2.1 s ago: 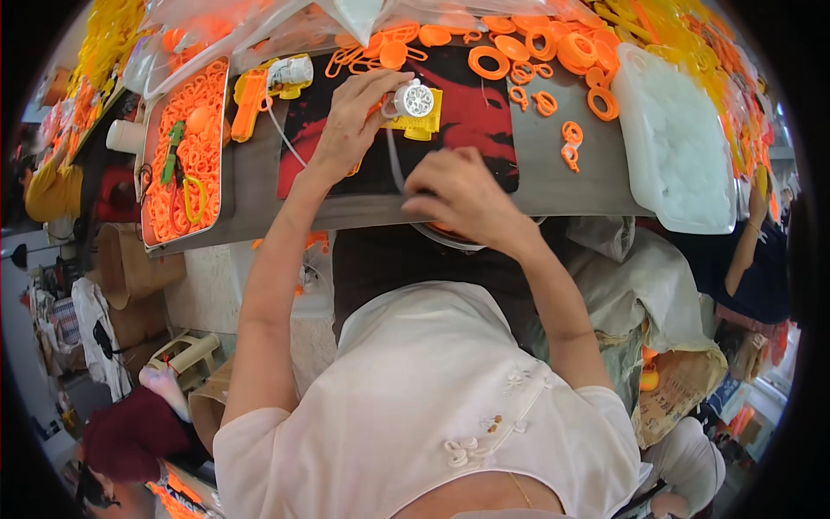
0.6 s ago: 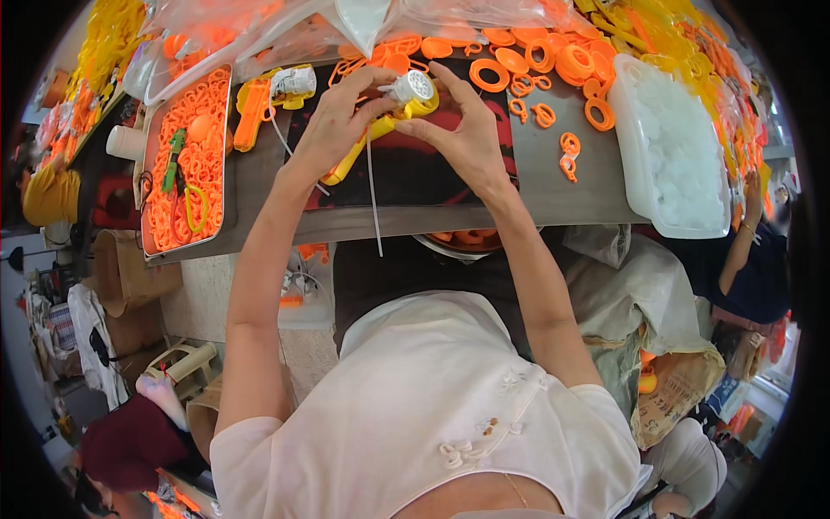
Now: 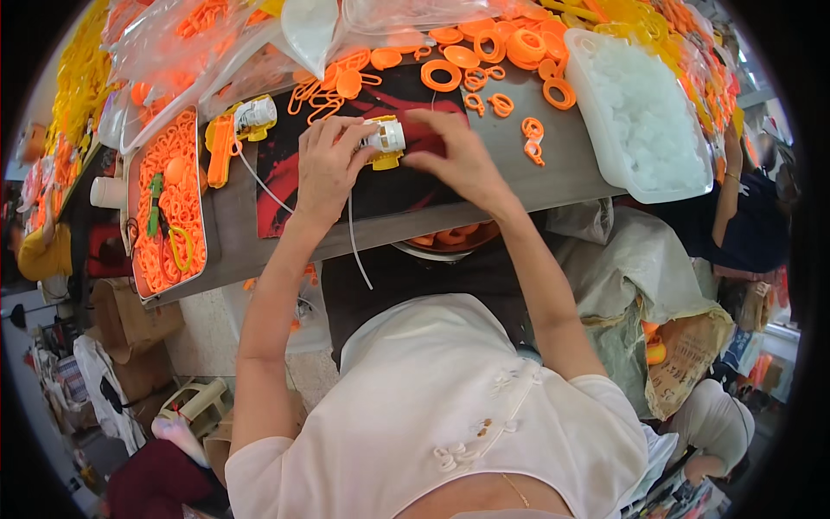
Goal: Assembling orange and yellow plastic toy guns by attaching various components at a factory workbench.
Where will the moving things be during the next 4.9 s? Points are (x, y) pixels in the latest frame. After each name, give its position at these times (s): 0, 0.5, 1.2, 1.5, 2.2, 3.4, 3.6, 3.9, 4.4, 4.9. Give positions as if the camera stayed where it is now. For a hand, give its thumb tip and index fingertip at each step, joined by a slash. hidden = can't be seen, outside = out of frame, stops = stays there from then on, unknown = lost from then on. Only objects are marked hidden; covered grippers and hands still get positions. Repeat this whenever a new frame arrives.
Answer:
yellow and orange toy gun assembly: (373, 140) (360, 136) (363, 136) (356, 136) (352, 134) (347, 136) (340, 143) (263, 147) stops
small orange trigger ring: (475, 104) (424, 162) (362, 163) (357, 162) (345, 159) hidden hidden hidden (258, 159) (258, 159)
left hand: (372, 148)/(371, 126) (366, 167)/(340, 148) (351, 145)/(338, 141) (357, 143)/(336, 139) (359, 135)/(346, 120) (364, 157)/(356, 122) (349, 177)/(342, 137) (272, 171)/(256, 138) (341, 201)/(340, 177) (346, 212)/(342, 186)
right hand: (413, 151)/(417, 106) (432, 165)/(431, 155) (374, 178)/(367, 158) (382, 175)/(365, 159) (383, 138)/(371, 109) (385, 143)/(370, 111) (374, 155)/(370, 109) (368, 161)/(371, 117) (480, 9)/outside outside

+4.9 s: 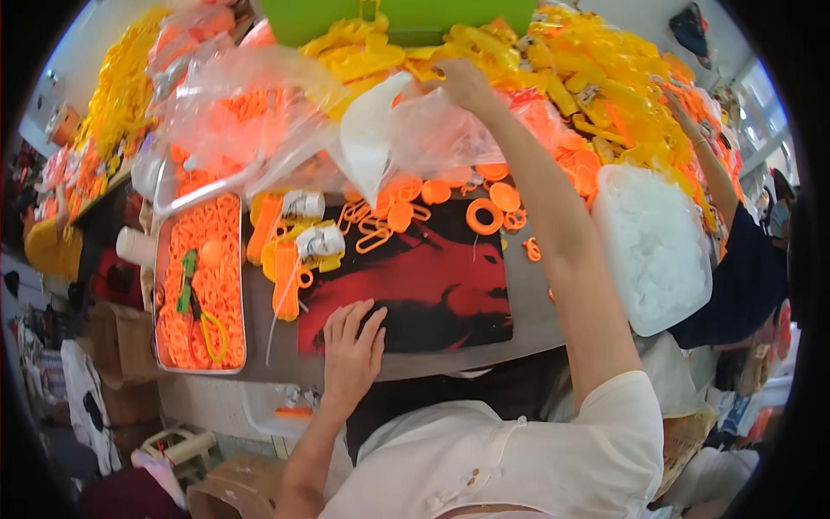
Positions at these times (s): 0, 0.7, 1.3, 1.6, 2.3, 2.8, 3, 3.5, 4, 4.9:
yellow toy gun shell: hidden (472, 146) (435, 271) (436, 274) (436, 274) (436, 274) (436, 274) (436, 274) (436, 274) (426, 267)
white motor unit with tube and orange battery holder: hidden hidden hidden (318, 404) (292, 413) (291, 409) (289, 404) (293, 419) (352, 419) (490, 298)
white motor unit with wires: hidden hidden hidden hidden hidden hidden hidden (260, 450) (273, 399) hidden
left hand: (382, 333)/(382, 311) (373, 385)/(373, 385) (281, 371)/(277, 368) (289, 402)/(297, 390) (232, 418)/(230, 409) (325, 366)/(305, 360) (306, 373)/(288, 361) (267, 441)/(261, 427) (273, 388)/(272, 381) (406, 269)/(389, 248)
right hand: (442, 73)/(441, 69) (500, 193)/(495, 174) (397, 328)/(388, 315) (338, 396)/(325, 387) (263, 395)/(259, 386) (273, 398)/(274, 393) (275, 393)/(278, 387) (286, 397)/(287, 393) (358, 407)/(352, 405) (452, 284)/(452, 280)

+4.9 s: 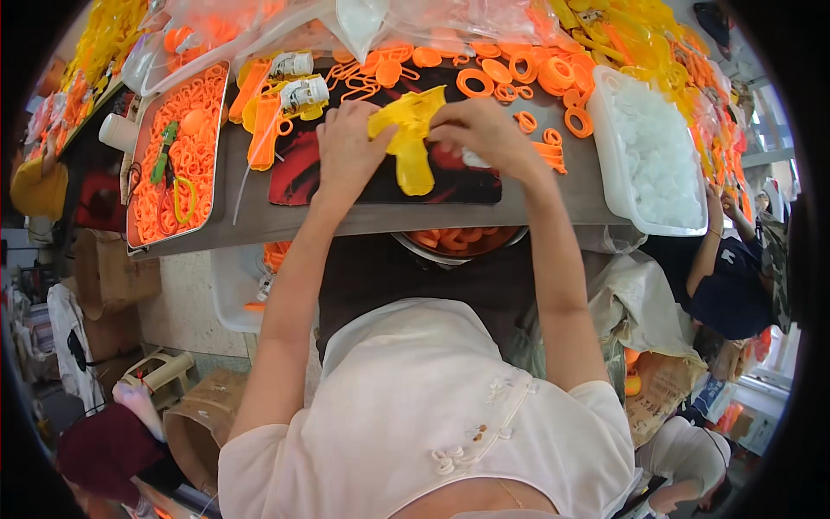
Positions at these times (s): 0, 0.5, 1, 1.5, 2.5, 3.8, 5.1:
yellow toy gun shell: (410, 127) (364, 117) (378, 123) (385, 119) (407, 114) (389, 131) (408, 114)
white motor unit with tube and orange battery holder: (477, 156) (456, 155) (457, 149) (449, 163) (449, 162) (454, 166) (430, 158)
left hand: (389, 130)/(373, 110) (347, 123)/(343, 100) (361, 127)/(359, 106) (366, 122)/(363, 102) (384, 121)/(389, 99) (384, 137)/(380, 112) (379, 130)/(374, 118)
right hand: (437, 136)/(436, 136) (433, 122)/(428, 122) (418, 135)/(419, 134) (414, 133)/(423, 128) (421, 136)/(430, 135) (412, 144)/(429, 139) (426, 181)/(416, 146)

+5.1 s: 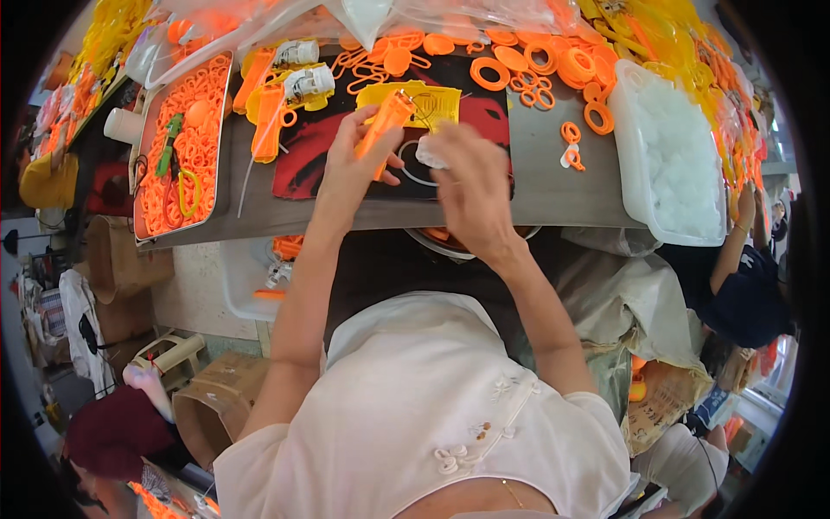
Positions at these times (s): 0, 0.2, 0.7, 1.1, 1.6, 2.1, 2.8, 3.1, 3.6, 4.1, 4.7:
yellow toy gun shell: (415, 105) (415, 105) (415, 105) (404, 93) (402, 94) (404, 97) (415, 93) (426, 101) stops
white motor unit with tube and orange battery holder: (432, 152) (437, 152) (445, 125) (439, 124) (437, 124) (443, 126) (436, 130) (453, 127) (459, 116) stops
small orange trigger ring: hidden hidden hidden hidden hidden hidden hidden (522, 93) (486, 139) (477, 143) (470, 150)
left hand: (378, 122)/(375, 109) (376, 133)/(365, 106) (390, 143)/(381, 121) (389, 132)/(386, 114) (389, 132)/(388, 118) (387, 126)/(384, 112) (391, 123)/(389, 113) (392, 122)/(401, 91) (398, 127)/(399, 92) (394, 112)/(398, 95) (412, 139)/(401, 131)
right hand: (427, 176)/(415, 140) (444, 166)/(453, 130) (442, 97)/(438, 79) (428, 100)/(418, 91) (425, 99)/(419, 88) (432, 102)/(428, 90) (425, 112)/(425, 100) (519, 95)/(520, 88) (496, 131)/(494, 144) (488, 161)/(483, 143) (475, 166)/(479, 147)

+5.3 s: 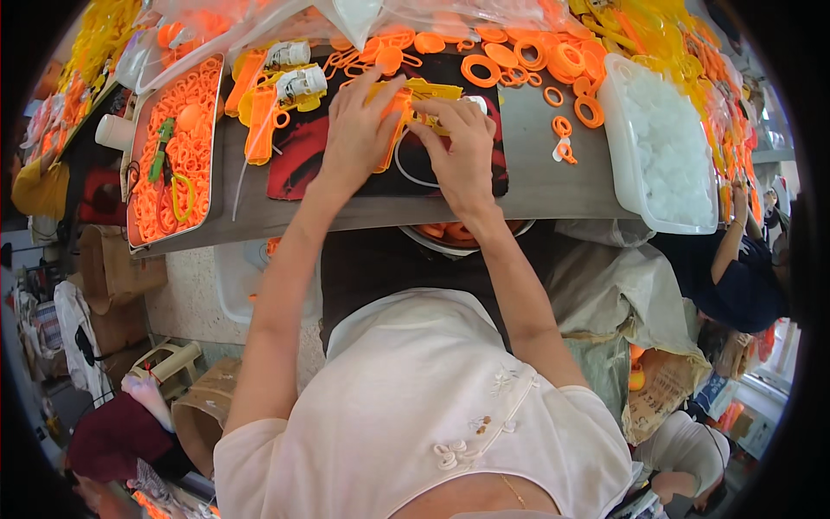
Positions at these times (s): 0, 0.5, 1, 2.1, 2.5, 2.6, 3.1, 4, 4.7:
yellow toy gun shell: (420, 97) (425, 99) (428, 102) (421, 105) (425, 114) (427, 114) (440, 129) (425, 122) (426, 113)
white motor unit with tube and orange battery holder: (468, 108) (463, 111) (464, 111) (452, 118) (453, 98) (458, 100) (456, 103) (431, 97) (419, 78)
small orange trigger ring: (421, 119) (427, 142) (417, 132) (415, 137) (414, 139) (414, 139) (414, 139) (414, 139) (399, 134)
left hand: (400, 112)/(396, 84) (411, 110)/(401, 95) (414, 106)/(405, 88) (431, 146)/(414, 139) (407, 125)/(417, 108) (405, 126)/(423, 109) (433, 106)/(459, 71) (420, 114)/(431, 80) (409, 101)/(412, 62)
right hand: (420, 127)/(423, 109) (431, 155)/(434, 137) (418, 144)/(421, 127) (481, 125)/(464, 97) (471, 103)/(469, 97) (473, 94)/(468, 101) (462, 87)/(468, 96) (424, 138)/(424, 120) (432, 137)/(460, 71)

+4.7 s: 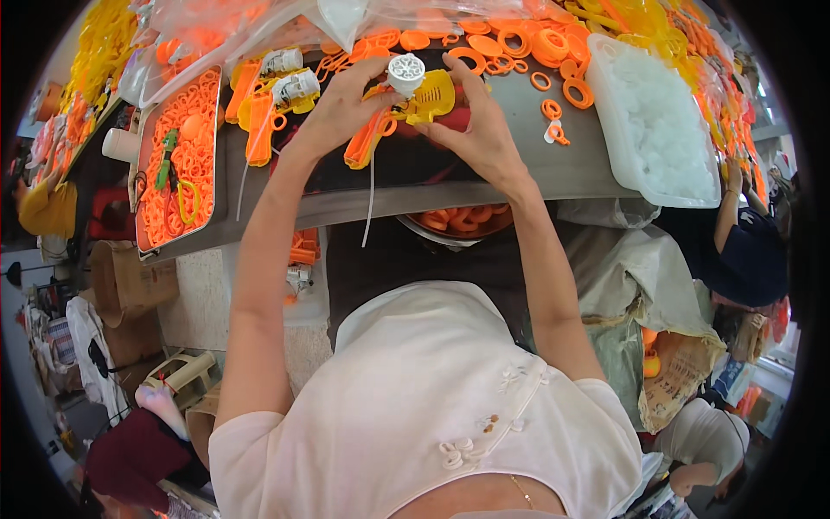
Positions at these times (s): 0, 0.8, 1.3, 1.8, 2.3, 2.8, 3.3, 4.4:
yellow toy gun shell: (412, 105) (403, 101) (411, 104) (415, 107) (402, 103) (401, 103) (355, 139) (354, 140)
white motor unit with tube and orange battery holder: (405, 74) (426, 78) (435, 82) (434, 104) (435, 109) (448, 104) (392, 131) (388, 132)
small orange trigger ring: (388, 126) (389, 113) (401, 122) (412, 131) (397, 144) (383, 157) (369, 171) (367, 171)
bunch of orange plastic loops and discs: (357, 54) (357, 54) (357, 54) (357, 54) (357, 54) (357, 54) (346, 60) (425, 46)
left hand: (397, 96)/(397, 60) (407, 90)/(423, 60) (420, 95)/(432, 65) (414, 98)/(404, 90) (418, 140)/(421, 124) (417, 128)/(434, 100) (380, 172)/(380, 129) (380, 173)/(377, 130)
right hand: (421, 128)/(442, 63) (417, 115)/(445, 62) (418, 117)/(448, 59) (439, 138)/(439, 92) (436, 122)/(435, 95) (441, 116)/(449, 83) (355, 86)/(343, 65) (382, 78)/(379, 57)

